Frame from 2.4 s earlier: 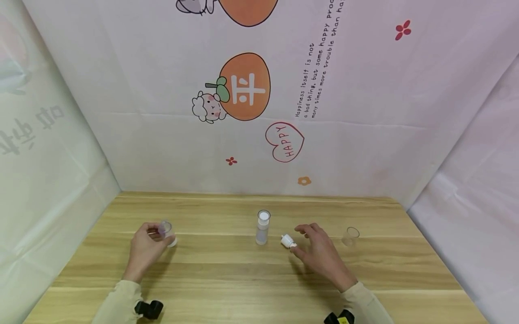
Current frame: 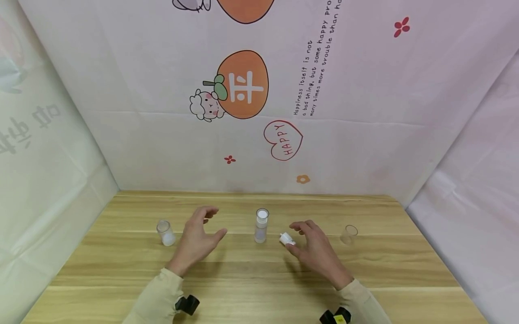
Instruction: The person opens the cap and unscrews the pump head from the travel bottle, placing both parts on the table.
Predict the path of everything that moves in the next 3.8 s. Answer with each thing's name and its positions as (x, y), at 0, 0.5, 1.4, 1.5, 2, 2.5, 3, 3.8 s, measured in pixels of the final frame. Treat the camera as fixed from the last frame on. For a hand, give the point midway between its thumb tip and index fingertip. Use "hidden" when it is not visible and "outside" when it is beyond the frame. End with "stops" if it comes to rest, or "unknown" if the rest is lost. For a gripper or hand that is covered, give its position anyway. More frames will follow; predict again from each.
clear plastic cap: (262, 214) (262, 214) (262, 214) (262, 214) (262, 215) (262, 212) (267, 214) (276, 229)
white pump head: (262, 221) (262, 221) (262, 221) (262, 221) (261, 221) (262, 218) (263, 219) (270, 230)
left hand: (228, 220) (245, 225) (266, 227) (267, 227) (268, 227) (268, 226) (266, 226) (266, 235)
right hand: (293, 237) (289, 239) (288, 241) (288, 241) (288, 242) (287, 241) (287, 235) (278, 231)

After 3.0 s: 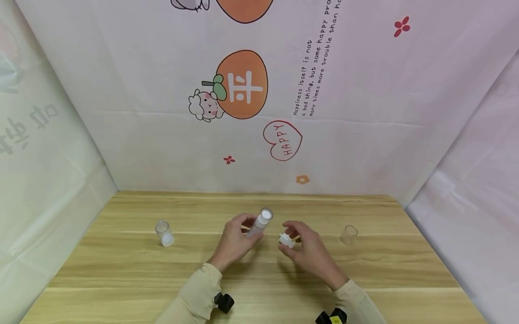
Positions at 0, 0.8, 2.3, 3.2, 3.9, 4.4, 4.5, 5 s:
clear travel bottle: (255, 231) (251, 236) (255, 239) (255, 240) (254, 243) (254, 245) stops
clear plastic cap: (266, 214) (276, 230) (278, 237) (278, 236) (280, 238) (284, 236) (287, 235) (301, 233)
white pump head: (263, 220) (269, 231) (273, 237) (272, 237) (272, 239) (272, 241) (270, 241) (268, 241)
left hand: (266, 227) (265, 236) (267, 241) (266, 241) (267, 246) (266, 247) stops
right hand: (286, 236) (278, 232) (277, 239) (277, 236) (279, 239) (284, 238) (286, 238) (297, 231)

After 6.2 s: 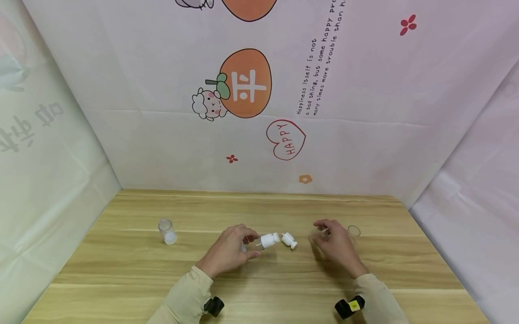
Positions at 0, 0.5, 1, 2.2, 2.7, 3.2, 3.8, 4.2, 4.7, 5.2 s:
right hand: (319, 231) (319, 231) (320, 231) (310, 230) (298, 236) (285, 240) (279, 240) stops

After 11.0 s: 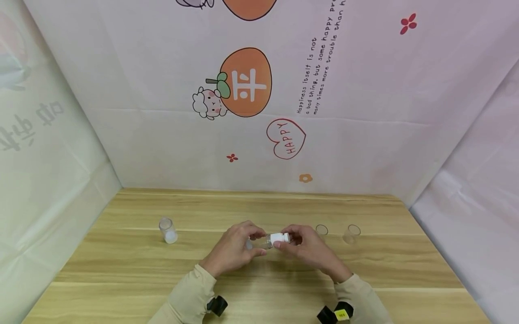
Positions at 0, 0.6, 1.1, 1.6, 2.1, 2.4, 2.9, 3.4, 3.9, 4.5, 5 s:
clear travel bottle: (259, 243) (259, 244) (258, 244) (252, 239) (241, 231) (236, 228) (229, 226) (225, 225) stops
white pump head: (279, 238) (279, 239) (283, 238) (286, 236) (278, 240) (270, 241) (260, 241) (256, 242) stops
left hand: (271, 245) (272, 247) (269, 245) (262, 241) (252, 232) (247, 228) (239, 226) (234, 225) (233, 224) stops
right hand: (281, 241) (279, 242) (282, 241) (286, 238) (278, 239) (270, 240) (261, 241) (256, 242) (255, 238) stops

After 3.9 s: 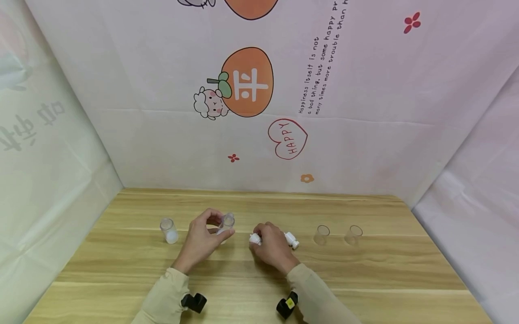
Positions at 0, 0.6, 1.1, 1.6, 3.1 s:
clear travel bottle: (225, 225) (225, 225) (223, 227) (218, 230) (215, 229)
left hand: (234, 225) (235, 225) (231, 226) (225, 227) (221, 226)
right hand: (256, 239) (256, 239) (260, 238) (274, 241) (286, 238)

